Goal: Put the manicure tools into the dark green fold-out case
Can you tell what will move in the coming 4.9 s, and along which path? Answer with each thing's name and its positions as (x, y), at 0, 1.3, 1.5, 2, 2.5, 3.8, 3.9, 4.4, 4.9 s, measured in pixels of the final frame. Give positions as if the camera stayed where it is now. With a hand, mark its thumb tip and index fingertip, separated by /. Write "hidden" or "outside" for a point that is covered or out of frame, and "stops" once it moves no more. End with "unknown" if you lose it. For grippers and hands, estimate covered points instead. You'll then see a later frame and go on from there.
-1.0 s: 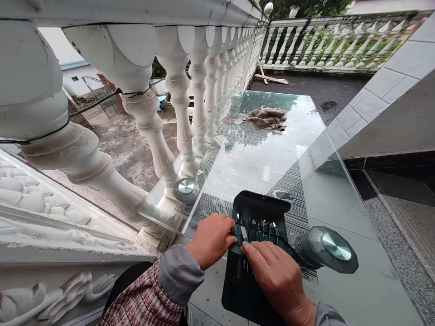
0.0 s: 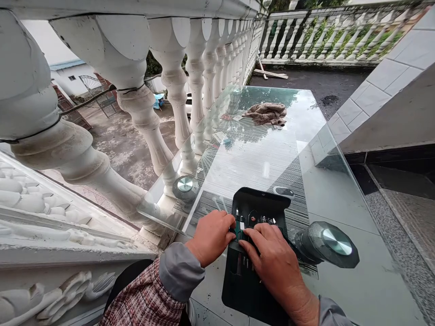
dark green fold-out case: (258, 254) (258, 254) (258, 254) (258, 254) (258, 254) (258, 254) (258, 254) (257, 250) (253, 246)
left hand: (232, 235)/(232, 231) (233, 236)/(233, 230) (234, 238)/(232, 231) (233, 236)/(233, 230) (231, 233)/(233, 229) (254, 225)/(259, 219) (257, 225)/(258, 219) (256, 232)/(252, 234) (246, 233)/(248, 226)
right hand: (245, 238)/(246, 237) (249, 228)/(247, 224) (251, 232)/(246, 227) (248, 236)/(241, 229) (245, 238)/(240, 230) (323, 245)/(319, 228) (327, 246)/(321, 228) (324, 249)/(313, 239) (303, 247)/(295, 237)

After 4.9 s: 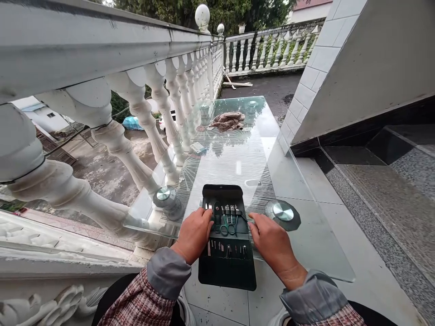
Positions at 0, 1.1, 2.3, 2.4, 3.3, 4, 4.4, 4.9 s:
dark green fold-out case: (226, 235) (225, 235) (223, 212) (223, 213) (219, 212) stops
left hand: (210, 222)/(212, 216) (211, 220)/(213, 213) (227, 252)/(217, 233) (228, 250)/(218, 231) (220, 252)/(216, 235) (240, 285)/(232, 281) (244, 283)/(248, 290) (230, 257)/(232, 265)
right hand: (251, 222)/(248, 217) (236, 279)/(222, 268) (243, 230)/(241, 231) (241, 230)/(239, 232) (228, 242)/(219, 238) (243, 247)/(236, 234) (243, 244)/(237, 235) (243, 247)/(233, 240)

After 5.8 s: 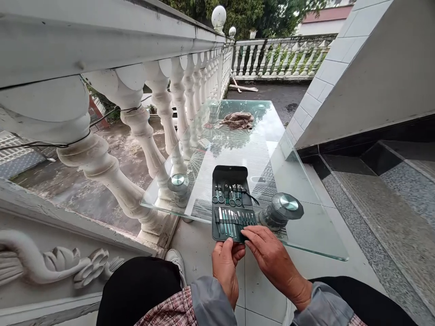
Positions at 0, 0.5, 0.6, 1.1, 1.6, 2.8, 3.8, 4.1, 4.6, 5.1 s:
bunch of thin manicure picks: (247, 220) (247, 220) (247, 220) (247, 220) (245, 226) (259, 198) (284, 203) stops
slim green-handled manicure tool: (235, 223) (235, 223) (235, 223) (235, 223) (235, 223) (235, 223) (235, 223) (235, 223) (223, 218) (229, 211)
left hand: (233, 236)/(233, 240) (234, 233)/(234, 234) (239, 234)/(237, 235) (244, 231)/(234, 225) (244, 234)/(237, 229) (238, 231)/(241, 236) (240, 233)/(245, 239) (240, 234)/(240, 233) (239, 233)/(238, 232) (232, 231)/(239, 238)
right hand: (250, 242)/(242, 232) (254, 215)/(247, 211) (258, 210)/(251, 207) (256, 207)/(250, 207) (247, 213)/(242, 213) (258, 187)/(264, 192) (280, 191)/(278, 188) (235, 213)/(233, 213) (226, 214)/(229, 218) (231, 204)/(234, 208)

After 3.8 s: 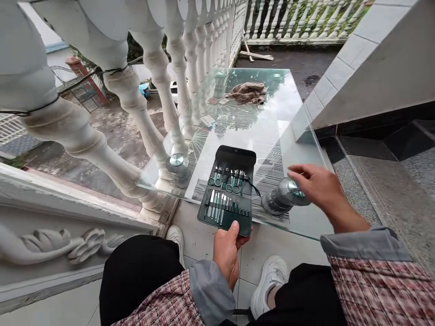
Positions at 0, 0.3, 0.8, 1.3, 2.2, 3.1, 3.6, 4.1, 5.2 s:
slim green-handled manicure tool: (224, 208) (224, 208) (222, 204) (230, 198) (297, 184) hidden hidden hidden hidden
slim green-handled cuticle tool: (221, 207) (221, 207) (221, 207) (221, 207) (221, 207) (302, 184) hidden hidden hidden
bunch of green-handled pedicure knives: (215, 206) (215, 206) (215, 206) (215, 206) (215, 206) (215, 206) (215, 206) (217, 202) (279, 185)
left hand: (240, 220)/(244, 224) (239, 220)/(240, 218) (239, 219)/(238, 217) (231, 216)/(239, 222) (228, 217)/(229, 215) (231, 216)/(232, 217) (216, 213)/(217, 211) (218, 214)/(217, 210) (215, 212)/(223, 216)
right hand: (289, 174)/(287, 172) (236, 197)/(234, 197) (226, 198)/(229, 202) (232, 188)/(235, 191) (290, 175)/(289, 175) (291, 169)/(299, 180) (255, 185)/(253, 187) (218, 194)/(221, 198) (278, 169)/(284, 175)

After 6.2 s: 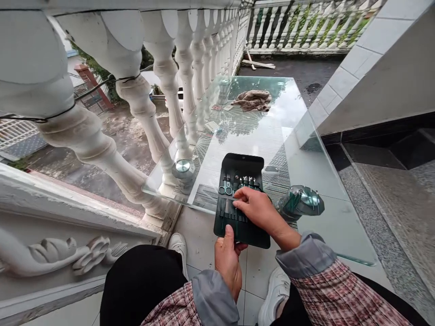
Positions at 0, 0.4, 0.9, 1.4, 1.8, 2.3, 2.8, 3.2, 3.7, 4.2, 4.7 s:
small steel-tipped green tool: (237, 211) (246, 189) (293, 196) hidden hidden hidden hidden hidden hidden hidden hidden
green-handled nail file: (226, 213) (226, 213) (226, 213) (226, 213) (228, 211) (224, 202) (248, 180) (294, 196) (301, 207) (300, 202) hidden
left hand: (229, 223)/(235, 225) (234, 222)/(238, 226) (235, 223)/(240, 232) (224, 223)/(226, 219) (226, 223)/(228, 219) (215, 222)/(225, 218) (218, 219)/(225, 218) (228, 220)/(232, 220) (304, 264)/(297, 263) (396, 291)/(377, 283) (330, 256)/(340, 259)
right hand: (236, 202)/(235, 199) (248, 184)/(250, 181) (294, 185)/(296, 183) (282, 197)/(279, 199) (225, 202)/(224, 199) (223, 194)/(223, 194) (255, 166)/(257, 166) (292, 182)/(288, 184) (296, 195)/(291, 194) (309, 192)/(301, 189) (290, 189)/(287, 187)

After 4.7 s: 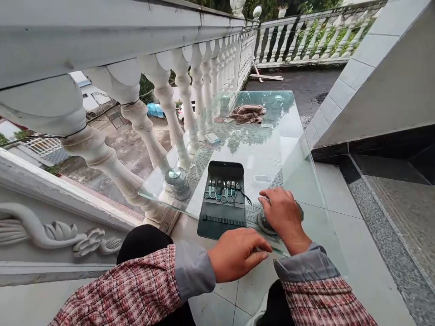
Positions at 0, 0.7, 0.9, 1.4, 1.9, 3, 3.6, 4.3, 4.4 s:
green cuticle nipper: (240, 193) (239, 193) (238, 193) (258, 181) (281, 174) (266, 163) stops
bunch of nail clippers: (231, 188) (231, 188) (231, 188) (231, 188) (231, 188) (231, 188) (235, 190) (261, 178) (258, 182)
left hand: (269, 254)/(279, 258) (247, 237)/(253, 233) (248, 238)/(253, 232) (253, 239)/(257, 232) (258, 246)/(260, 228) (255, 257)/(252, 239) (250, 254)/(252, 244) stops
right hand: (262, 197)/(261, 196) (248, 195)/(248, 200) (247, 198)/(246, 203) (264, 184)/(261, 190) (287, 177)/(284, 182) (241, 182)/(240, 180) (235, 176)/(237, 182) (262, 166)/(263, 172) (261, 170)/(260, 175)

